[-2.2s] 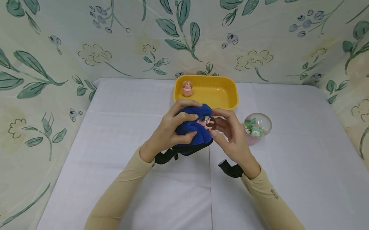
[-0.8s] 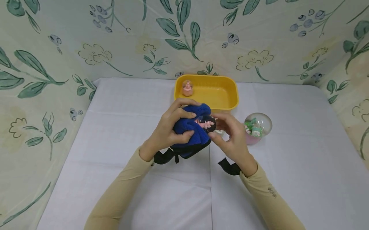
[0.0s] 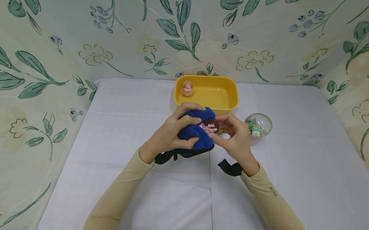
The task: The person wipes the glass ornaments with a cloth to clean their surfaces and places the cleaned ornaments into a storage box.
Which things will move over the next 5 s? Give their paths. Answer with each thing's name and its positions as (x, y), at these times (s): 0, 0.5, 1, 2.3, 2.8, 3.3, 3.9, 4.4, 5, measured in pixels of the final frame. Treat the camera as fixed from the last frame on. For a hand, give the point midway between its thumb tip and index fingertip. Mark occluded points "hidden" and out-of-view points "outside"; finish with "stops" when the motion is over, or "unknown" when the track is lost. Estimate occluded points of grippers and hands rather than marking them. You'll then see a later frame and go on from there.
left hand: (203, 132) (200, 127) (200, 127) (198, 127) (202, 130) (194, 119) (203, 132) (207, 137) (198, 126)

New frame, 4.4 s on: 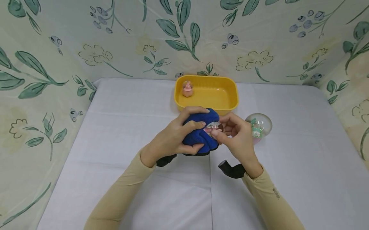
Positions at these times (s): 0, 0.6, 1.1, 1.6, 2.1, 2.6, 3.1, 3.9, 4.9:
blue cleaning cloth: (200, 133) (192, 132) (196, 133) (197, 128) (192, 125) (185, 125) (184, 128) (186, 132) (187, 133)
small pink-based snow globe: (211, 129) (207, 125) (210, 127) (209, 122) (214, 119) (225, 107) (221, 89) (207, 82) (201, 85)
left hand: (207, 137) (198, 126) (204, 132) (204, 132) (199, 128) (194, 126) (193, 127) (196, 130) (196, 133)
right hand: (216, 126) (216, 127) (218, 127) (216, 121) (222, 114) (234, 101) (227, 83) (210, 75) (204, 80)

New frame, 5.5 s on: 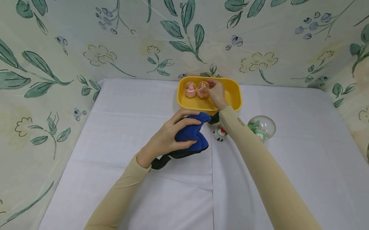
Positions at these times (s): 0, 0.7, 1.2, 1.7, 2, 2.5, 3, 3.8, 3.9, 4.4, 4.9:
right hand: (207, 85) (208, 86) (211, 81) (219, 76) (225, 81) (231, 97) (231, 116) (226, 129) (226, 130) (225, 133) (223, 132)

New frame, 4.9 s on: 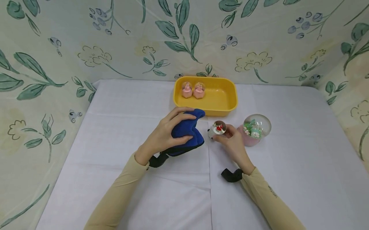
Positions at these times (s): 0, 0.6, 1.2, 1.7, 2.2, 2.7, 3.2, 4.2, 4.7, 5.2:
blue cleaning cloth: (186, 132) (187, 132) (187, 131) (188, 130) (194, 131) (196, 135) (199, 135) (195, 136) (195, 135) (192, 135)
white-based snow globe with red figure: (217, 130) (218, 124) (217, 122) (209, 125) (209, 129) (209, 131) (209, 132) (208, 134) (207, 132) (204, 131)
left hand: (196, 129) (196, 126) (196, 126) (197, 125) (204, 128) (207, 132) (208, 137) (205, 136) (205, 135) (200, 128)
right hand: (219, 132) (220, 127) (222, 124) (221, 126) (218, 133) (218, 133) (216, 132) (217, 137) (214, 133) (214, 134)

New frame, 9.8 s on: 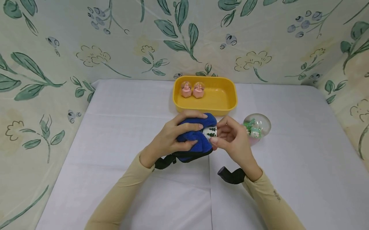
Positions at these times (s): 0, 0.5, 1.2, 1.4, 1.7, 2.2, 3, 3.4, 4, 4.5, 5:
white-based snow globe with red figure: (207, 133) (204, 130) (207, 133) (207, 133) (206, 130) (205, 132) (207, 131) (204, 126) (206, 131) (209, 132) (210, 133)
left hand: (203, 136) (199, 130) (202, 134) (202, 136) (200, 131) (200, 130) (203, 134) (198, 127) (201, 131) (204, 137) (205, 137)

